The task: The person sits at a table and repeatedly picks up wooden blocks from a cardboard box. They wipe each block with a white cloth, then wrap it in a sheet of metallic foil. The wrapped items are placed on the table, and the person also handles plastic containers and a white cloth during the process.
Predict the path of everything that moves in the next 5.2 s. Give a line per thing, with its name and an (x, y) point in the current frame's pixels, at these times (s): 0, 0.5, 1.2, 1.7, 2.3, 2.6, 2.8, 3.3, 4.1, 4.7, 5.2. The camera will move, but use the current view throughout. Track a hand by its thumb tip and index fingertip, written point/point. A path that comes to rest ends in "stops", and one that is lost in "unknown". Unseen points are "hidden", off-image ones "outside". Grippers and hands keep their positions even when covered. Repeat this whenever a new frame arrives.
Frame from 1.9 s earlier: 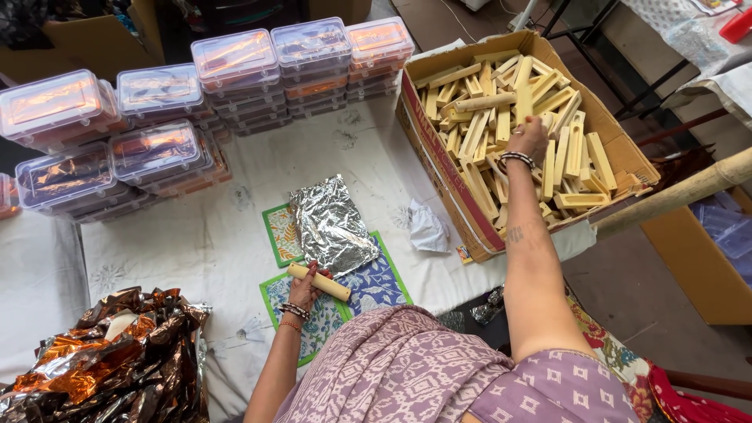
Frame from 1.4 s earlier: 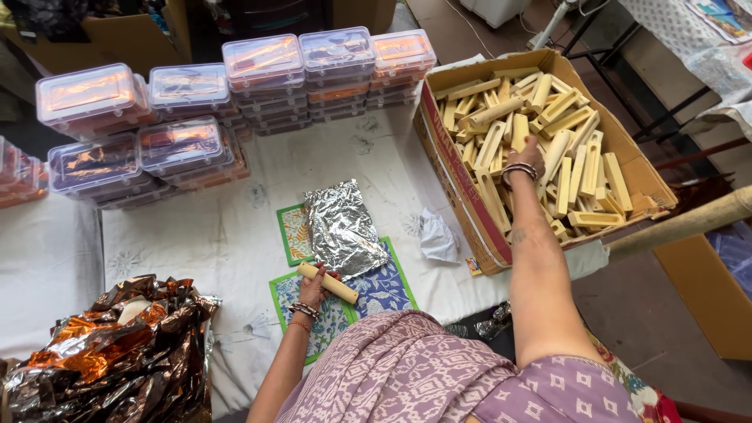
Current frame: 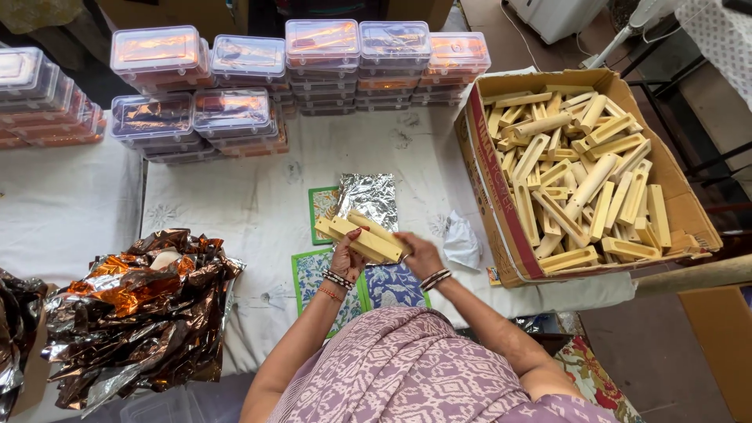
slotted wooden block: (350, 240) (339, 228) (350, 227) (356, 229) (358, 236) (359, 238) (367, 243) (414, 228) (366, 254) (365, 251) (366, 244)
slotted wooden block: (376, 237) (361, 230) (365, 226) (372, 228) (369, 229) (366, 232) (375, 239) (424, 229) (367, 245) stops
left hand: (356, 231)/(366, 228) (348, 217)/(354, 215) (344, 218)/(357, 211) (343, 220)/(354, 217) (344, 222)/(366, 221) (350, 227)/(373, 227) (360, 233)/(382, 234) (363, 280)/(361, 258) (353, 258)/(354, 234) (359, 262)/(355, 258) (349, 245)/(349, 243)
right hand: (396, 251)/(395, 231) (521, 184)/(535, 169) (376, 249)/(375, 234) (382, 246)/(376, 234) (377, 251)/(375, 235) (373, 260)/(375, 238) (372, 266)/(373, 243) (412, 244)/(425, 230) (385, 256)/(381, 238) (384, 254)/(377, 236) (380, 250)/(376, 233)

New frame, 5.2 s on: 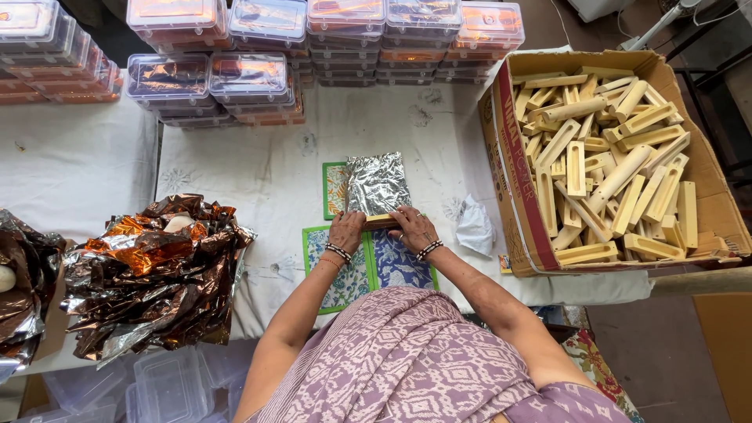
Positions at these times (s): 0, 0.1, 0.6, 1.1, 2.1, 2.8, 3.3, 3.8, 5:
silver and copper foil sheet: (378, 190) (377, 190) (377, 189) (379, 191) (380, 219) stops
left hand: (362, 222)/(362, 220) (363, 219)/(361, 218) (365, 219)/(363, 209) (357, 219)/(363, 205) (366, 255)/(364, 234) (363, 254)/(365, 235) (363, 252)/(361, 239) (365, 249)/(367, 235) (367, 249)/(371, 229)
right hand: (393, 230)/(390, 212) (395, 229)/(390, 212) (395, 214)/(389, 208) (393, 209)/(391, 208) (401, 234)/(401, 234) (421, 225)/(423, 221) (400, 242)/(397, 236) (400, 238)/(399, 235) (400, 242)/(402, 224)

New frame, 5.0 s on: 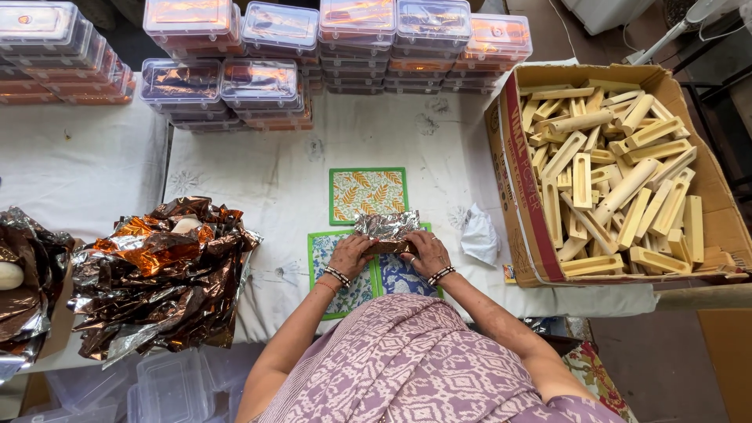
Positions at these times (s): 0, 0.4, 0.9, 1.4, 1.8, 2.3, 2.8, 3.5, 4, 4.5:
silver and copper foil sheet: (387, 233) (388, 239) (384, 239) (387, 245) (391, 246) (389, 248) (389, 244) (387, 245) (383, 245) (379, 215)
left hand: (372, 259)/(376, 238) (371, 249)/(375, 239) (375, 255)/(375, 239) (370, 248)/(373, 240) (374, 253)/(380, 241) (371, 252)/(375, 241) (373, 253)/(377, 239) (370, 246)/(371, 236) (365, 253)/(370, 237) (359, 220)/(356, 197)
right hand: (405, 252)/(407, 234) (405, 247)/(403, 238) (405, 250)/(405, 233) (405, 245)/(401, 238) (404, 245)/(403, 234) (406, 249)/(403, 238) (407, 243)/(406, 230) (405, 243)/(405, 238) (404, 255)/(401, 233) (408, 227)/(400, 212)

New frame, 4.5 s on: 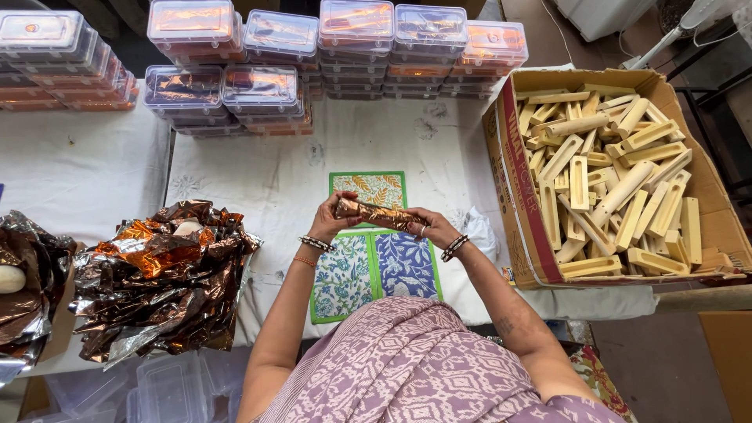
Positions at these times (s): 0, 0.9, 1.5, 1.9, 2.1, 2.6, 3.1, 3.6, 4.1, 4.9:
silver and copper foil sheet: (380, 215) (372, 225) (407, 202) (469, 172) (468, 174) (473, 183) stops
slotted wooden block: hidden hidden hidden hidden hidden hidden hidden hidden (605, 115) (529, 95)
left hand: (360, 220)/(357, 197) (354, 228)/(349, 206) (338, 230)/(339, 224) (339, 256)/(340, 254) stops
right hand: (408, 227)/(401, 212) (406, 243)/(397, 225) (432, 223)/(429, 208) (472, 193)/(479, 182) (468, 199)/(476, 189) (465, 208)/(480, 182) (563, 158)/(572, 154) (553, 166)/(576, 145) (601, 108)/(588, 113) (526, 111)/(523, 95)

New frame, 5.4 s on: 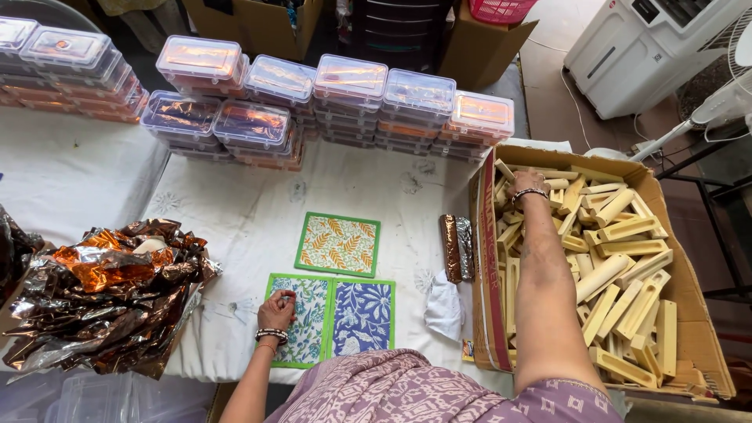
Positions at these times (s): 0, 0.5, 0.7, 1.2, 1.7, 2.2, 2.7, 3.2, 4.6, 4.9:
white cloth: (444, 308) (444, 308) (444, 308) (444, 308) (432, 294) (417, 282) (353, 269) (388, 302) (394, 301) (373, 283)
slotted wooden block: hidden hidden (499, 194) (329, 284) (302, 277) (305, 270) (337, 296) (307, 257) (298, 267) (298, 267)
slotted wooden block: (506, 173) (515, 166) (519, 166) (361, 259) (340, 278) (340, 278) (340, 278) (340, 278) (320, 274) (322, 297)
left hand: (295, 297)/(295, 295) (293, 299)/(293, 297) (294, 297)/(295, 294) (298, 298)/(300, 295) (307, 297)/(294, 279) (309, 288)/(306, 275) (337, 307)/(344, 301) (318, 277)/(313, 260) (322, 296)/(325, 263) (326, 276)/(337, 284)
right hand: (510, 193)/(513, 174) (509, 183)/(518, 177) (495, 174)/(500, 167) (361, 245)/(353, 249) (415, 310)/(428, 289) (417, 284)/(422, 276) (364, 260)/(365, 264) (385, 303)/(394, 286) (392, 304)/(400, 287) (372, 283)/(382, 273)

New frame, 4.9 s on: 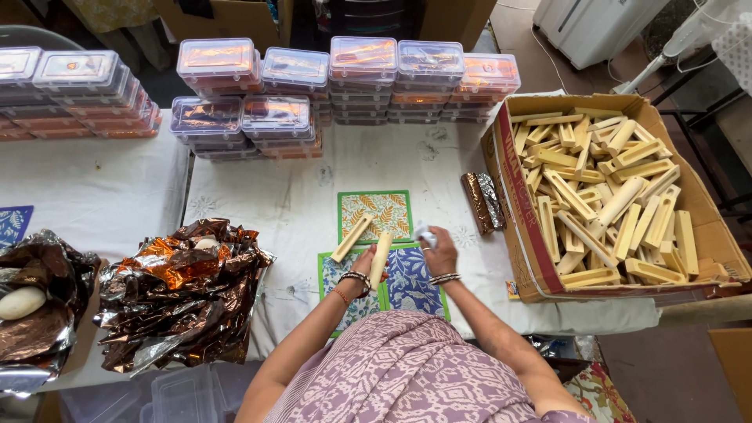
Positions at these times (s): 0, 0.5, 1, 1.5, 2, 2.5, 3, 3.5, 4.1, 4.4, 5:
white cloth: (425, 237) (427, 219) (425, 219) (392, 227) (445, 238) (447, 237) (407, 206) (395, 230) (394, 270) (415, 250) (384, 226)
slotted wooden block: (351, 237) (351, 237) (351, 237) (351, 237) (354, 229) (355, 227) (395, 250) (397, 221) (381, 278) (378, 262) hidden
slotted wooden block: (380, 260) (405, 254) (410, 240) (396, 254) (363, 225) (363, 225) (403, 250) (406, 221) (385, 273) (379, 254) (407, 204)
left hand: (372, 243)/(382, 250) (415, 269)/(410, 251) (409, 256)/(406, 254) (398, 243)/(398, 255) (356, 247)/(349, 243) (362, 247)/(351, 245) (398, 278)/(402, 253) (406, 280)/(397, 250) (373, 272)/(376, 263) (363, 271)/(354, 261) (391, 265)/(389, 266)
right hand: (420, 239)/(428, 228) (430, 212)/(425, 213) (430, 210)/(423, 218) (398, 229)/(396, 222) (440, 235)/(449, 227) (441, 244)/(440, 232) (411, 205)/(411, 206) (390, 241)/(390, 239) (395, 296)/(393, 283) (400, 266)/(398, 261) (374, 251)/(370, 234)

